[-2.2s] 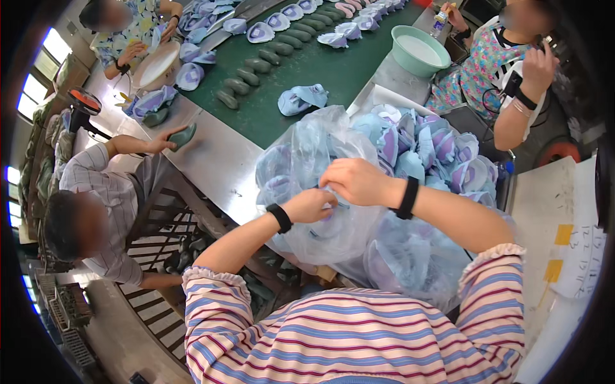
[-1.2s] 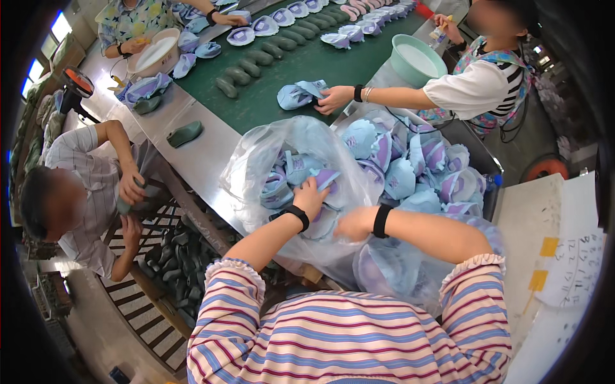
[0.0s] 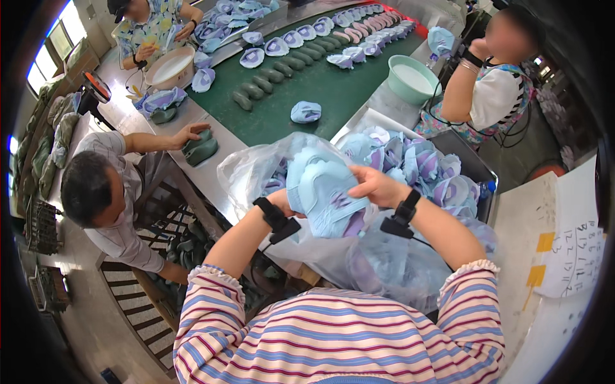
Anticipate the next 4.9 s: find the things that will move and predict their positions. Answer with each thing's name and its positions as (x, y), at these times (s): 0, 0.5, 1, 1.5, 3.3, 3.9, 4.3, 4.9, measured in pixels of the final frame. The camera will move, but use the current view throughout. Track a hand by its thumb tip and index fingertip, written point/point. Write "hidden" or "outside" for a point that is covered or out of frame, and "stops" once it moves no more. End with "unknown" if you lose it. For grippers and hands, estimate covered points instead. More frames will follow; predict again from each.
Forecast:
clear plastic bag: (283, 187) (283, 187) (283, 187) (283, 187) (283, 187) (283, 187) (283, 187) (315, 214)
blue and purple shoe upper: (333, 200) (366, 125) (356, 100) stops
blue and purple shoe upper: (306, 175) (331, 158) (219, 58) (234, 76) stops
blue and purple shoe upper: hidden hidden hidden hidden (348, 258) (344, 192) (334, 137) (334, 131)
blue and purple shoe upper: hidden hidden hidden hidden (337, 222) (313, 174) (336, 104) (336, 104)
left hand: (313, 198)/(322, 196) (321, 173)/(316, 165) (229, 76)/(223, 73) (297, 210)/(302, 176) (329, 239)/(331, 227) (309, 187)/(317, 181) (311, 257)/(311, 239) (287, 215)/(286, 196)
right hand: (350, 190)/(333, 175) (362, 141)/(359, 137) (337, 188)/(329, 177) (353, 221)/(341, 192) (375, 259)/(362, 252) (351, 179)/(342, 166) (344, 160)/(346, 142) (406, 236)/(393, 226)

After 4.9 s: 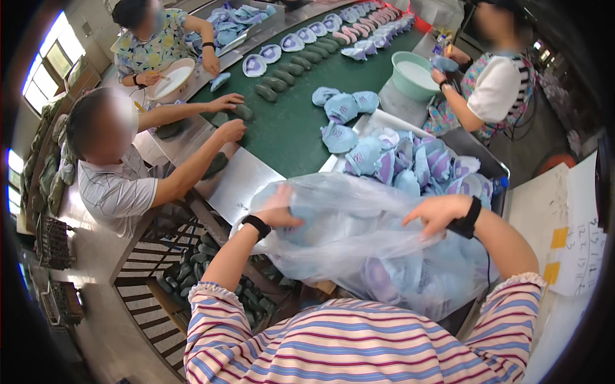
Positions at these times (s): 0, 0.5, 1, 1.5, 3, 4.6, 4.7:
clear plastic bag: (332, 223) (318, 227) (318, 227) (318, 227) (316, 219) (315, 235) (315, 235)
blue and purple shoe upper: hidden (364, 206) (396, 206) (367, 151) hidden hidden hidden
blue and purple shoe upper: (293, 213) (335, 196) (334, 192) (279, 102) (202, 92) stops
blue and purple shoe upper: hidden hidden hidden hidden (344, 140) (318, 102) (318, 102)
left hand: (302, 222)/(300, 202) (335, 217)/(339, 208) (321, 198)/(330, 194) (268, 103)/(267, 109) (306, 216)/(308, 198) (290, 199)/(287, 197) (291, 198)/(289, 197)
right hand: (425, 238)/(412, 228) (370, 211)/(365, 182) (413, 207)/(378, 187) (374, 215)/(366, 198) (364, 141)/(353, 131) (371, 211)/(368, 198) (361, 204)/(358, 186)

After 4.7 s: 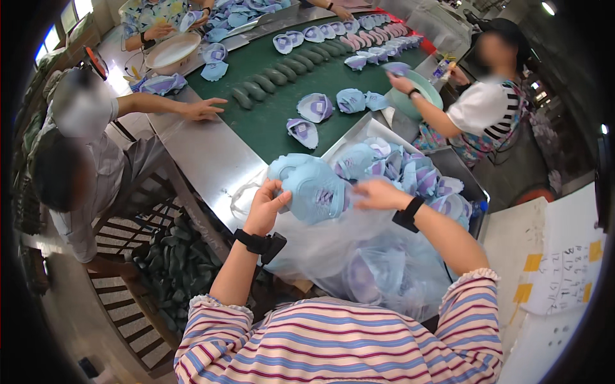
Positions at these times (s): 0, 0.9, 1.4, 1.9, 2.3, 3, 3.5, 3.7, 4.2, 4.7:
clear plastic bag: (312, 235) (312, 235) (313, 207) (305, 216) (316, 227) (322, 228) (309, 234) (299, 262) (308, 302) outside
blue and purple shoe upper: (309, 186) (322, 120) (231, 71) stops
blue and purple shoe upper: hidden hidden hidden (283, 246) (285, 209) (223, 53) (223, 53) (223, 53) hidden hidden
left hand: (291, 195)/(289, 194) (311, 129)/(305, 117) (286, 250)/(294, 232) (271, 249)/(269, 231) (278, 213)/(279, 200) (247, 92)/(239, 85) (210, 154)/(216, 151) (192, 224)/(168, 140) (296, 246)/(295, 193) (362, 346)/(381, 319)
right hand: (357, 208)/(354, 191) (340, 210)/(335, 196) (331, 253)/(313, 229) (340, 279)/(325, 275) (346, 251)/(336, 252) (371, 267)/(364, 270) (387, 195)/(384, 175) (385, 191)/(381, 185) (303, 358)/(358, 353) outside

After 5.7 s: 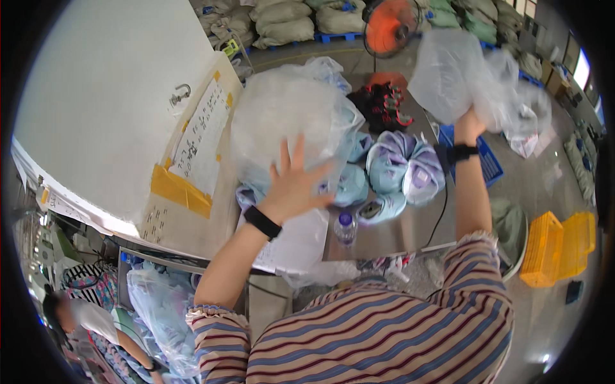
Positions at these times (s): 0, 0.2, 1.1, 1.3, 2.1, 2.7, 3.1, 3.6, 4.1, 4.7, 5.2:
clear plastic bag: (476, 86) (402, 128) (293, 121) (283, 119) hidden hidden hidden hidden hidden hidden hidden
knotted clear bag of shoe uppers: (163, 312) (163, 312) (163, 312) (163, 312) (184, 334) (191, 357) outside outside (202, 376) (193, 383) outside
left hand: (328, 198)/(326, 164) (286, 172)/(270, 145) (261, 179)/(255, 151) (226, 247)/(214, 224) (206, 377)/(200, 376) outside outside outside outside (186, 380)/(187, 378) outside
right hand: (471, 99)/(472, 90) (401, 137)/(392, 132) (269, 143)/(267, 140) (295, 121)/(294, 119) (150, 353)/(139, 355) (164, 330)/(171, 329) outside (214, 383)/outside (180, 354)/(168, 352) (161, 358)/(163, 361) (181, 367)/(178, 363)

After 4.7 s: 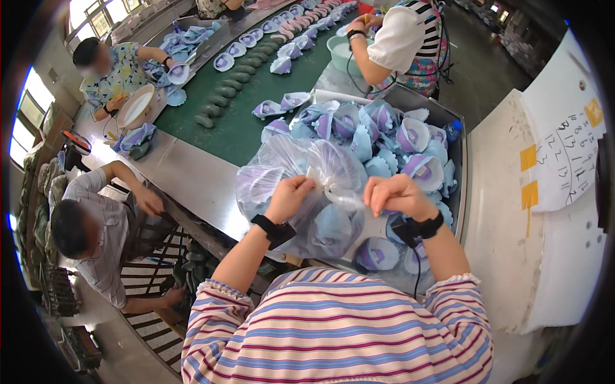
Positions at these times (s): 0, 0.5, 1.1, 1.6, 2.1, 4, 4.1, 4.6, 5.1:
knotted clear bag of shoe uppers: (306, 197) (306, 201) (299, 194) (300, 195) (305, 199) (289, 198) stops
blue and purple shoe upper: hidden hidden hidden hidden hidden (244, 187) (245, 184) (238, 199) (285, 173)
blue and purple shoe upper: hidden hidden hidden hidden hidden (263, 209) (261, 214) (283, 234) (304, 205)
left hand: (313, 186)/(313, 185) (302, 165)/(305, 147) (212, 175)/(207, 173) (183, 195)/(183, 183) (286, 233)/(290, 207) (240, 199)/(238, 188) (233, 194)/(235, 186) (220, 207)/(215, 193) (269, 186)/(266, 158)
right hand: (375, 205)/(371, 208) (335, 188)/(340, 183) (399, 157)/(399, 155) (361, 173)/(356, 154) (356, 200)/(346, 167) (275, 203)/(285, 185) (268, 200)/(282, 183) (293, 227)/(281, 196) (314, 167)/(314, 176)

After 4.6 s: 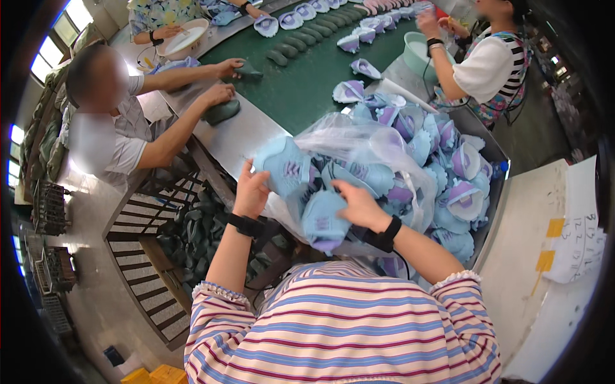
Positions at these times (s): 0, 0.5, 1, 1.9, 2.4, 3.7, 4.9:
blue and purple shoe upper: (285, 167) (351, 158) (435, 116) (444, 139) (444, 139) (444, 139) hidden
blue and purple shoe upper: (325, 219) (367, 199) hidden hidden hidden hidden hidden
blue and purple shoe upper: hidden hidden hidden hidden (314, 162) (319, 151) (244, 79)
blue and purple shoe upper: hidden hidden hidden (358, 185) (353, 197) (387, 174) hidden
left hand: (266, 172)/(263, 155) (341, 170)/(342, 137) (325, 193)/(346, 163) (353, 192)/(354, 164) (308, 143)/(316, 142) (294, 144)/(309, 140) (244, 80)/(247, 81)
right hand: (337, 214)/(334, 178) (390, 164)/(385, 172) (456, 115)/(452, 115) (374, 192)/(369, 161) (364, 204)/(367, 194) (403, 166)/(397, 159) (377, 217)/(367, 193)

